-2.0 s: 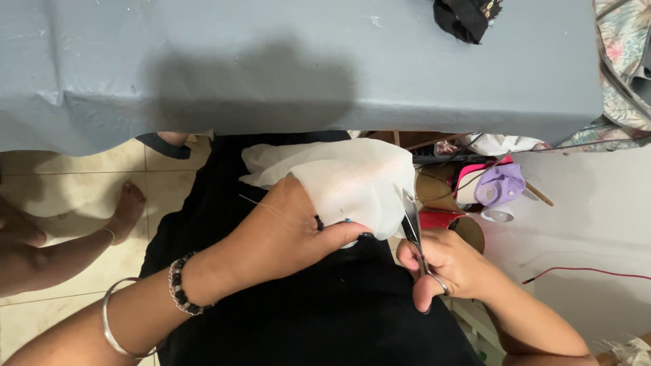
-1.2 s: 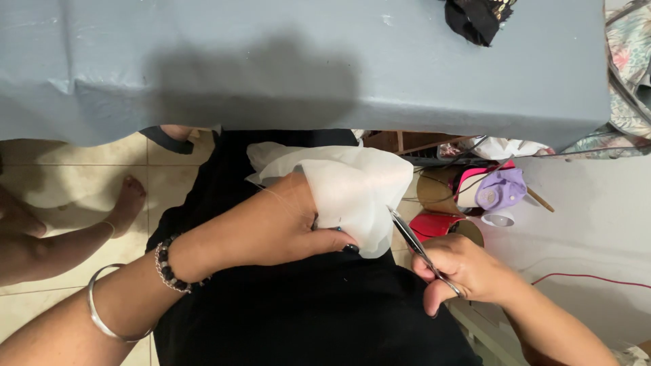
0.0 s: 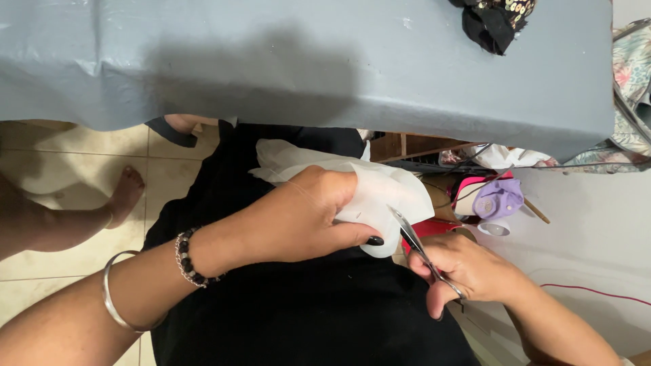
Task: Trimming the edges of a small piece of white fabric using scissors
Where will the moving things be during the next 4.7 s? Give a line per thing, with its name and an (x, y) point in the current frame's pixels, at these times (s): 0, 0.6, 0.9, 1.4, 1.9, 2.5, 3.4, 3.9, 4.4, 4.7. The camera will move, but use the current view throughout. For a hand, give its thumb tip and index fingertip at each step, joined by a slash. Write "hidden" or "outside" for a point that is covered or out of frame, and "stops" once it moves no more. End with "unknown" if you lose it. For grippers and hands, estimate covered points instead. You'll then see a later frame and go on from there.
sheer white fabric piece: (375, 193) (372, 202) (373, 201) (374, 206) (373, 206) (362, 184) (332, 142) (318, 170) (342, 194) (342, 171)
silver metal scissors: (420, 250) (415, 255) (416, 258) (413, 261) (410, 260) (406, 259) (431, 242) (417, 252) (412, 251) (416, 237)
left hand: (374, 236)/(345, 223) (355, 244)/(332, 223) (366, 232)/(325, 217) (363, 252)/(348, 231) (362, 256)/(340, 231) (360, 207)/(377, 142) (252, 74)/outside (307, 176)/(294, 70) (330, 219)/(343, 151) (354, 187)/(359, 119)
right hand: (432, 311)/(432, 276) (428, 313)/(439, 279) (431, 321)/(437, 281) (423, 314)/(433, 276) (420, 315)/(436, 278) (424, 308)/(441, 275) (434, 287)/(462, 267) (428, 297)/(459, 268) (426, 291)/(449, 263) (428, 260)/(456, 239)

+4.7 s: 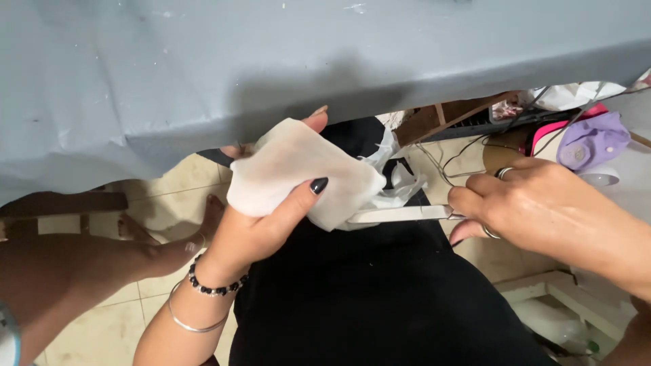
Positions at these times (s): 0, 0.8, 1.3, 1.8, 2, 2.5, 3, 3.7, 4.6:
sheer white fabric piece: (304, 171) (317, 163) (329, 165) (338, 164) (336, 163) (337, 165) (333, 163) (334, 164) (339, 167)
silver metal scissors: (435, 212) (448, 114) (479, 115) (522, 105) (480, 226) (459, 208) (449, 212) (462, 211) (440, 216)
left hand: (315, 183)/(314, 119) (333, 176)/(328, 110) (356, 190)/(293, 105) (358, 192)/(318, 116) (355, 190)/(310, 111) (352, 197)/(368, 172) (360, 195)/(351, 115) (357, 197)/(353, 127) (356, 203)/(358, 169)
right hand: (452, 235)/(480, 208) (382, 183)/(381, 156) (389, 158)/(405, 149) (416, 154)/(435, 125) (476, 276)/(472, 232) (477, 255)/(496, 208) (470, 255)/(491, 203) (489, 256)/(490, 195) (462, 254)/(476, 205)

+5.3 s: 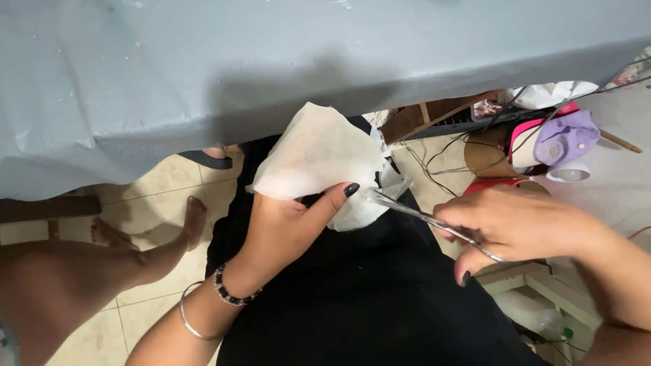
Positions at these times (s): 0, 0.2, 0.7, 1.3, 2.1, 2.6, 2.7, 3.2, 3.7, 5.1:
sheer white fabric piece: (321, 160) (327, 157) (344, 148) (348, 148) (351, 153) (349, 157) (348, 156) (346, 159) (354, 169) (340, 184)
silver metal scissors: (427, 219) (414, 219) (421, 210) (410, 209) (406, 200) (409, 199) (409, 199) (410, 201) (416, 202) (429, 214)
left hand: (347, 185)/(338, 151) (363, 183)/(353, 154) (384, 175)/(379, 149) (384, 174)/(381, 149) (388, 170)/(362, 111) (389, 175)/(344, 105) (389, 177)/(338, 102) (385, 193)/(342, 103) (385, 210)/(370, 118) (349, 242)/(367, 166)
right hand: (459, 284)/(458, 238) (429, 286)/(431, 249) (438, 279)/(428, 245) (404, 273)/(410, 236) (396, 270)/(401, 241) (397, 266)/(404, 242) (395, 266)/(405, 243) (419, 274)/(409, 240) (426, 274)/(407, 237) (425, 272)/(439, 245)

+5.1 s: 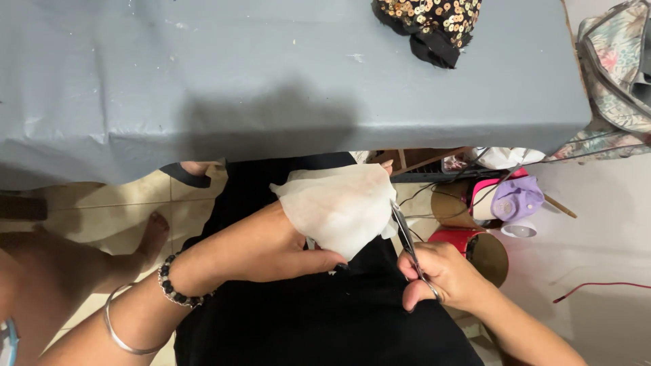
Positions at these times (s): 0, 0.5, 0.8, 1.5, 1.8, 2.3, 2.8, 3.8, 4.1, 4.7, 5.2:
sheer white fabric piece: (342, 206) (347, 215) (344, 215) (337, 206) (343, 202) (354, 197) (355, 202) (354, 199) (354, 207) (346, 210) (352, 215)
silver metal scissors: (409, 247) (413, 252) (411, 248) (415, 260) (414, 259) (418, 256) (412, 255) (409, 260) (405, 256) (403, 260) (398, 262)
left hand: (345, 261)/(368, 193) (346, 272)/(370, 214) (347, 271)/(371, 207) (342, 238)/(358, 209) (340, 226)/(350, 217) (347, 239)/(355, 201) (344, 244)/(354, 216) (342, 239)/(312, 228) (339, 244)/(338, 225) (340, 237)/(305, 229) (346, 252)/(318, 237)
right hand: (403, 302)/(416, 278) (423, 313)/(416, 278) (418, 309)/(417, 278) (419, 314)/(429, 285) (419, 313)/(430, 284) (431, 316)/(422, 279) (419, 311)/(423, 279) (422, 320)/(424, 282) (416, 313)/(423, 278) (417, 315)/(427, 282) (416, 318)/(420, 279)

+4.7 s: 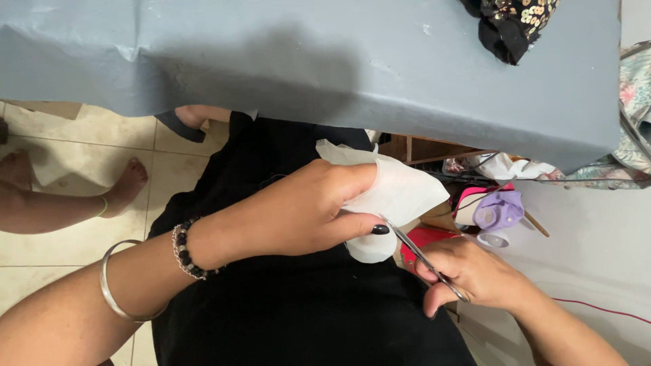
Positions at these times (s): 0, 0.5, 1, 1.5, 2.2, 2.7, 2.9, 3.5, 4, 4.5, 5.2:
sheer white fabric piece: (393, 195) (396, 201) (393, 202) (393, 203) (375, 177) (380, 150) (384, 138) (397, 133) (385, 142) (382, 145) (370, 145)
silver metal scissors: (418, 254) (418, 256) (415, 256) (415, 255) (410, 260) (402, 243) (406, 229) (417, 221) (410, 215) stops
left hand: (378, 223)/(344, 208) (383, 239)/(354, 219) (376, 245)/(353, 217) (376, 245)/(351, 217) (389, 202)/(402, 172) (404, 167)/(399, 150) (407, 153)/(399, 127) (423, 165)/(418, 133) (410, 168)/(398, 132) (409, 166)/(394, 123) (392, 174)/(383, 136)
right hand: (425, 311)/(438, 279) (431, 314)/(436, 277) (424, 310)/(441, 275) (425, 309)/(441, 273) (419, 307)/(439, 277) (400, 298)/(419, 265) (417, 291)/(410, 264) (427, 290)/(403, 257) (406, 277)/(389, 244) (405, 278)/(390, 245) (395, 277)/(394, 253)

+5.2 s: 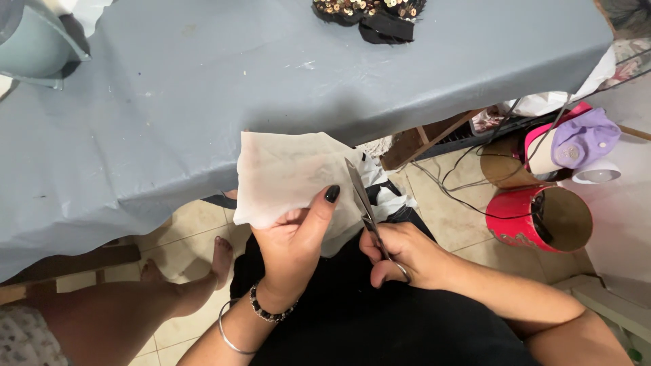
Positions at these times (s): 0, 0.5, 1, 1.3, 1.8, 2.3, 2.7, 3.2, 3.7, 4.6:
sheer white fabric piece: (298, 182) (289, 181) (290, 187) (285, 187) (288, 192) (279, 196) (280, 197) (296, 202) (300, 205) (310, 219)
silver metal scissors: (370, 221) (371, 225) (370, 225) (369, 224) (369, 224) (381, 227) (391, 230) (389, 235) (397, 234) (403, 239)
left hand: (329, 196)/(307, 169) (323, 201)/(311, 171) (325, 211)/(305, 172) (315, 217)/(305, 184) (315, 224)/(305, 179) (301, 231)/(299, 171) (296, 237)/(294, 162) (311, 250)/(313, 182) (304, 246)/(309, 222) (303, 260)/(312, 257)
right hand: (369, 284)/(376, 259) (372, 287)/(379, 264) (382, 290)/(378, 259) (375, 288)/(375, 257) (374, 285)/(376, 256) (387, 287)/(393, 260) (392, 290)/(405, 263) (402, 295)/(400, 261) (404, 296)/(413, 264) (424, 305)/(422, 267)

